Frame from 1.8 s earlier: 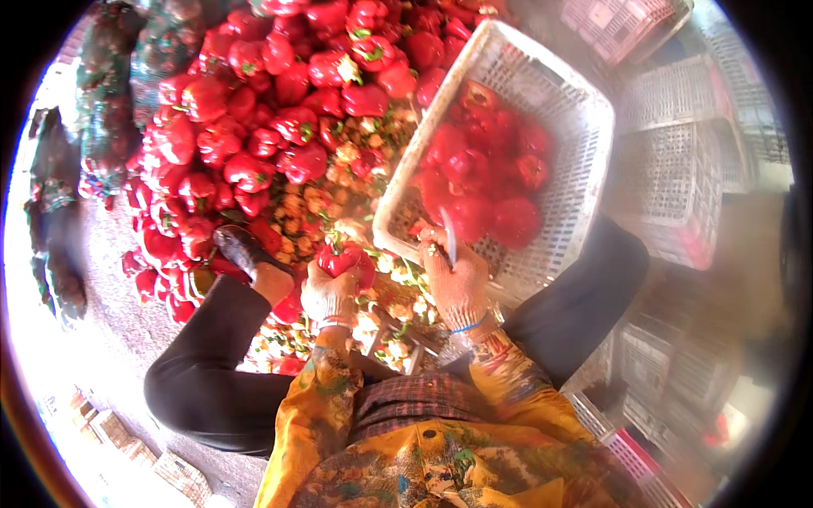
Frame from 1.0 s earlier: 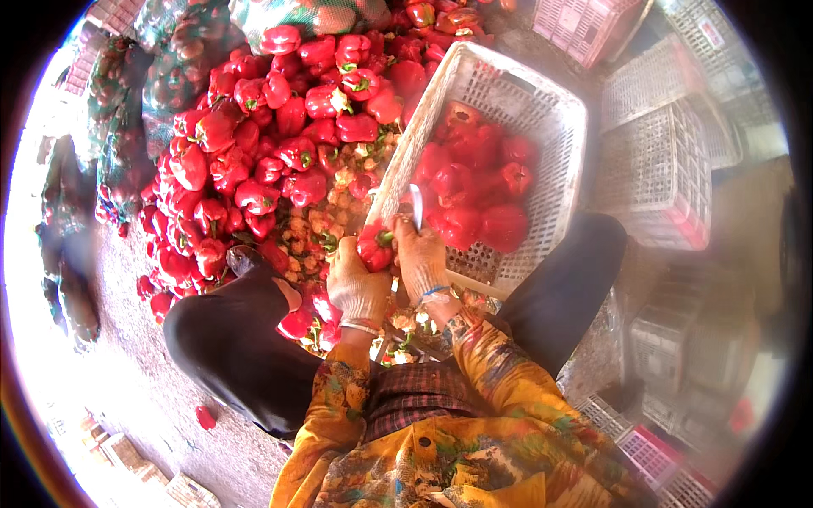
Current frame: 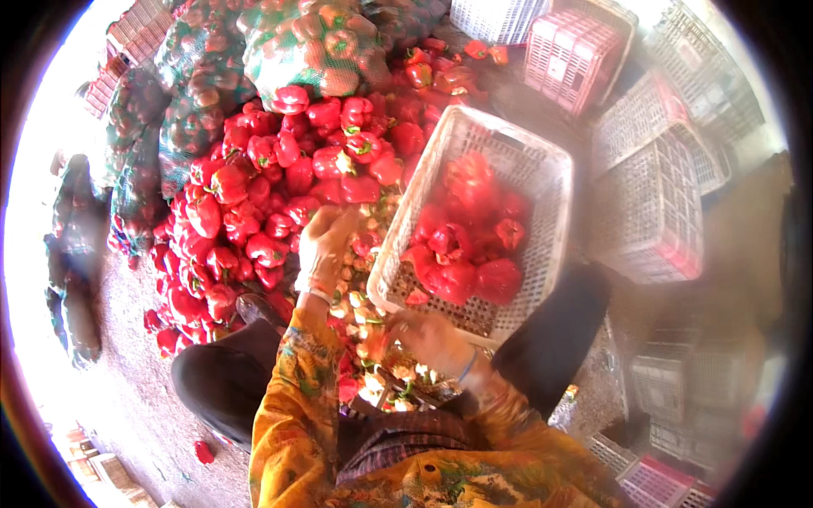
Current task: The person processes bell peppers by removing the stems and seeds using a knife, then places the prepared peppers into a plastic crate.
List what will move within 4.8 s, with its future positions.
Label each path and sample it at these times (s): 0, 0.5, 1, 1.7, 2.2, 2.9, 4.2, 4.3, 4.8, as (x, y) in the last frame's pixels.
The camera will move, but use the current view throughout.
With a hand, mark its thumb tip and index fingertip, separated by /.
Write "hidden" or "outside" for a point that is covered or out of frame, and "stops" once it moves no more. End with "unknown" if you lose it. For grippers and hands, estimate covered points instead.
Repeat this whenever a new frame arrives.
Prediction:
curved knife: (437, 295) (449, 306) (439, 296) (377, 278) (405, 293) (488, 249) (422, 251) (423, 254) (398, 268)
red bell pepper: (360, 189) (356, 185) (351, 207) (351, 299) (366, 300) (419, 218) hidden hidden hidden
red bell pepper: (303, 246) (303, 246) (303, 246) (303, 246) (303, 246) (303, 246) (369, 278) (371, 287) (361, 312)
left hand: (347, 215)/(347, 215) (363, 208)/(364, 192) (354, 221)/(341, 200) (349, 279)/(337, 252) (333, 267)/(341, 273) (377, 210)/(377, 200) (361, 298)/(350, 258) (364, 305)/(352, 263) (376, 333)/(351, 300)
right hand: (390, 341)/(386, 323) (423, 309)/(419, 305) (418, 296)/(414, 295) (366, 286)/(373, 281) (390, 294)/(384, 290) (482, 258)/(463, 274) (399, 275)/(405, 246) (395, 286)/(405, 248) (385, 285)/(385, 289)

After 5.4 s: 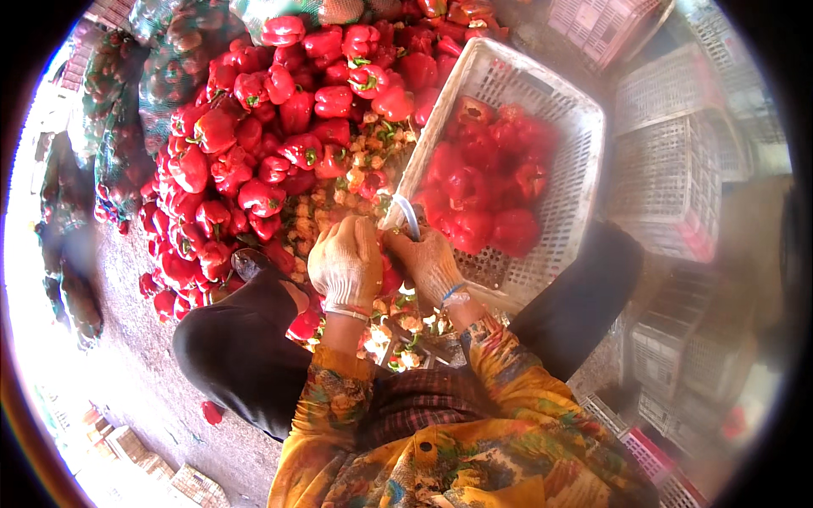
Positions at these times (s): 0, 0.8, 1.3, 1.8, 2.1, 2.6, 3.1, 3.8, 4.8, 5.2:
curved knife: (410, 221) (463, 233) (507, 233) (461, 237) (469, 270) (453, 277) (438, 213) (402, 243) (408, 232) (394, 285)
red bell pepper: (385, 271) (385, 278) (454, 235) hidden hidden hidden hidden hidden hidden hidden
red bell pepper: (260, 197) (260, 197) (260, 197) (260, 197) (260, 197) (288, 166) (344, 208) (388, 260) (391, 241) (381, 284)
pale pepper core with stem: hidden (463, 207) (480, 271) (426, 265) (427, 291) hidden hidden hidden hidden hidden
left hand: (368, 219)/(366, 225) (360, 230)/(365, 223) (397, 223)/(394, 208) (394, 232)/(405, 242) (376, 167)/(380, 167) (274, 163)/(283, 160) (348, 230)/(339, 196) (363, 235)/(351, 218) (360, 196)/(366, 189) (337, 220)/(345, 212)
right hand: (391, 233)/(396, 250) (460, 218)/(457, 225) (503, 248)/(481, 254) (447, 248)/(444, 246) (447, 278)/(443, 270) (426, 277)/(424, 268) (404, 234)/(406, 221) (390, 250)/(389, 242) (397, 260)/(399, 232) (376, 308)/(385, 263)

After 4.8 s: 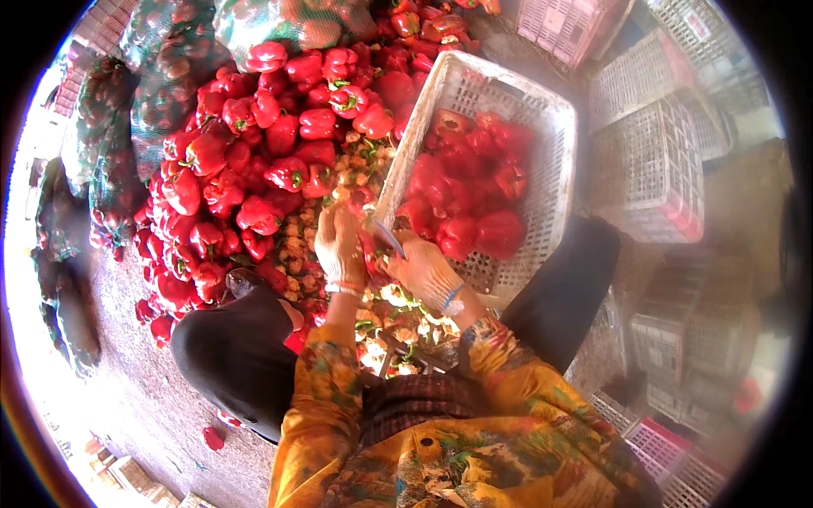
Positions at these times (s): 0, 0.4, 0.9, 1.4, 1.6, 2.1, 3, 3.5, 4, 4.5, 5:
curved knife: (390, 240) (380, 291) (445, 240) (482, 244) (476, 244) (487, 232) (454, 268) (449, 301) (424, 342) (407, 219) (390, 244)
red bell pepper: (375, 251) (367, 293) (424, 250) (451, 266) (447, 254) (462, 231) (434, 247) (440, 237) (407, 253) hidden hidden
red bell pepper: (258, 215) (258, 215) (258, 215) (258, 215) (258, 215) (258, 215) (258, 215) (258, 215) (256, 219) (304, 213) (366, 258)
left hand: (342, 210)/(347, 204) (321, 233)/(328, 225) (421, 251)/(410, 227) (464, 264)/(457, 231) (453, 247)/(448, 223) (455, 221)/(450, 218) (435, 245)/(434, 253) (411, 226)/(414, 218) (268, 209)/(272, 210) (321, 225)/(291, 207) (385, 280)/(337, 233)
right hand: (381, 268)/(381, 241) (364, 315)/(369, 271) (421, 252)/(420, 259) (455, 261)/(454, 278) (453, 266)/(452, 278) (469, 234)/(478, 230) (446, 285)/(441, 254) (433, 312)/(436, 283) (417, 349)/(413, 349) (390, 251)/(387, 244) (383, 254)/(380, 233)

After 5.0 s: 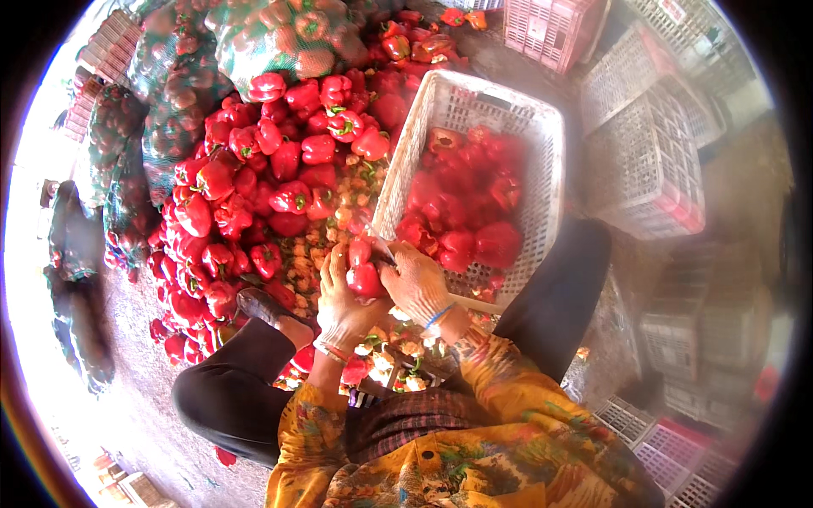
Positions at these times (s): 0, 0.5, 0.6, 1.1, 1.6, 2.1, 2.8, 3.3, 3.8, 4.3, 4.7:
curved knife: (386, 255) (391, 235) (388, 229) (359, 291) (440, 330) (458, 232) (464, 223) (468, 230) (475, 224) (429, 278) (449, 273)
red bell pepper: (365, 269) (371, 258) (360, 263) (327, 265) (351, 258) (425, 260) (440, 244) (438, 246) (433, 264) hidden hidden
left hand: (384, 290)/(337, 247) (382, 272)/(361, 238) (369, 268)/(351, 241) (324, 283)/(292, 256) (330, 266)/(326, 242) (417, 267)/(403, 235) (440, 265)/(418, 218) (443, 255)/(431, 222) (425, 234)/(434, 219) (328, 234)/(336, 236) (295, 218)/(285, 193)
right hand: (380, 265)/(377, 245) (381, 256)/(382, 240) (376, 251)/(376, 240) (364, 312)/(374, 302) (415, 331)/(425, 304) (443, 252)/(438, 261) (443, 242)/(439, 235) (449, 241)/(446, 241) (461, 249)/(454, 251) (428, 291)/(423, 277) (428, 287)/(425, 278)

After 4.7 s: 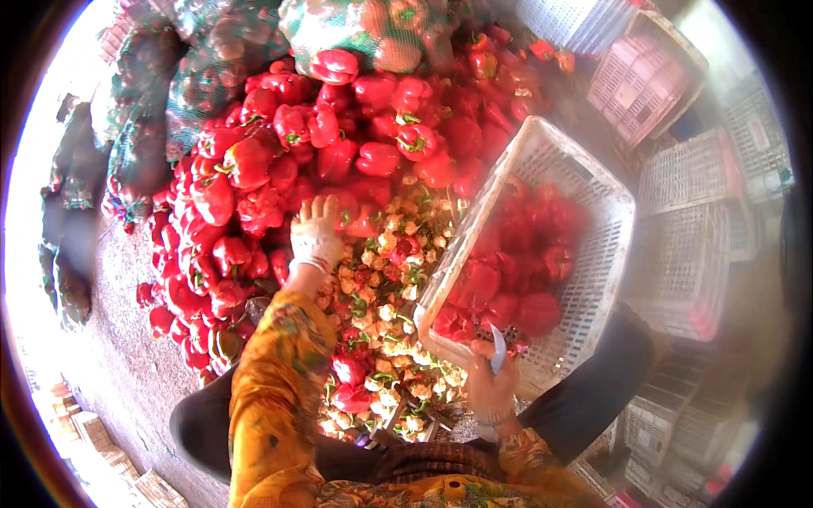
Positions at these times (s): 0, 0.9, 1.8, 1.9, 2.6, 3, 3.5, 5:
curved knife: (498, 351) (441, 316) (429, 324) (440, 318) (506, 279) (567, 287) (580, 325) (469, 300)
red bell pepper: (334, 204) (389, 302) (411, 337) (418, 333) (462, 313) (460, 311) (480, 283) hidden
red bell pepper: (281, 264) (281, 264) (281, 264) (281, 264) (281, 264) (281, 264) (281, 264) (356, 284)
pale pepper core with stem: hidden hidden hidden hidden (465, 296) (528, 269) (545, 330) hidden
left hand: (334, 231)/(328, 199) (394, 332)/(373, 276) (407, 316)/(397, 303) (389, 311)/(384, 311) (437, 299)/(426, 286) (428, 298)/(425, 290) (411, 289)/(411, 271) (322, 297)/(328, 269)
right hand: (473, 358)/(472, 349) (424, 337)/(430, 311) (427, 332)/(430, 319) (422, 337)/(422, 320) (487, 293)/(483, 287) (531, 287)/(517, 277) (561, 338)/(538, 340) (444, 324)/(440, 317)

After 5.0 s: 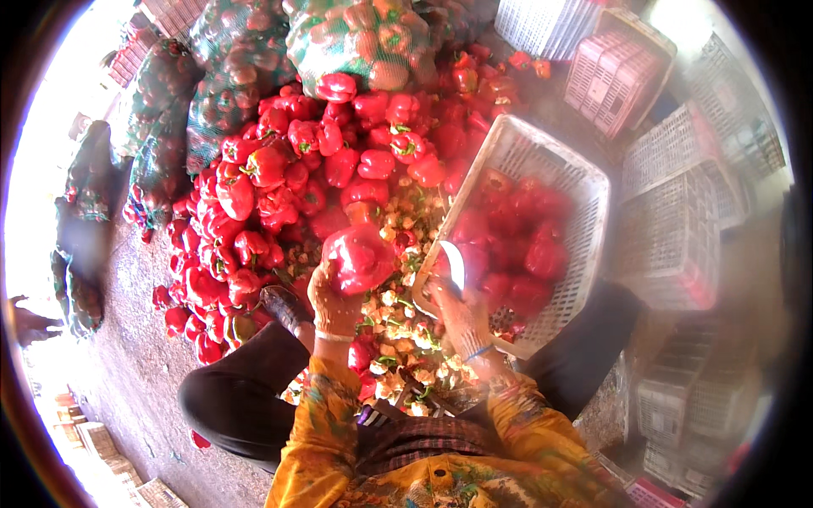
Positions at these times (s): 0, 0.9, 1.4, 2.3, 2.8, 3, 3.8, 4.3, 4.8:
curved knife: (455, 265) (395, 295) (445, 311) hidden hidden hidden (524, 303) (508, 301) (491, 298)
red bell pepper: (358, 258) (357, 311) (349, 308) (403, 324) (450, 314) (495, 271) (495, 309) (504, 277) (504, 278)
pale pepper core with stem: hidden hidden hidden hidden (478, 306) (502, 276) (504, 295) (505, 307) (462, 303)
left hand: (329, 266)/(334, 246) (395, 320)/(338, 265) (354, 308)/(316, 252) (407, 332)/(373, 299) (413, 307)/(430, 283) (420, 263)/(420, 261) (498, 303)/(501, 298) (509, 321)/(506, 300) (458, 298)/(460, 279)
right hand: (434, 286)/(431, 284) (402, 315)/(408, 321) (426, 344)/(430, 330) (409, 352)/(406, 319) (494, 332)/(481, 324) (494, 303)/(515, 275) (490, 336)/(509, 290) (516, 299)/(515, 291) (477, 315)/(488, 288)

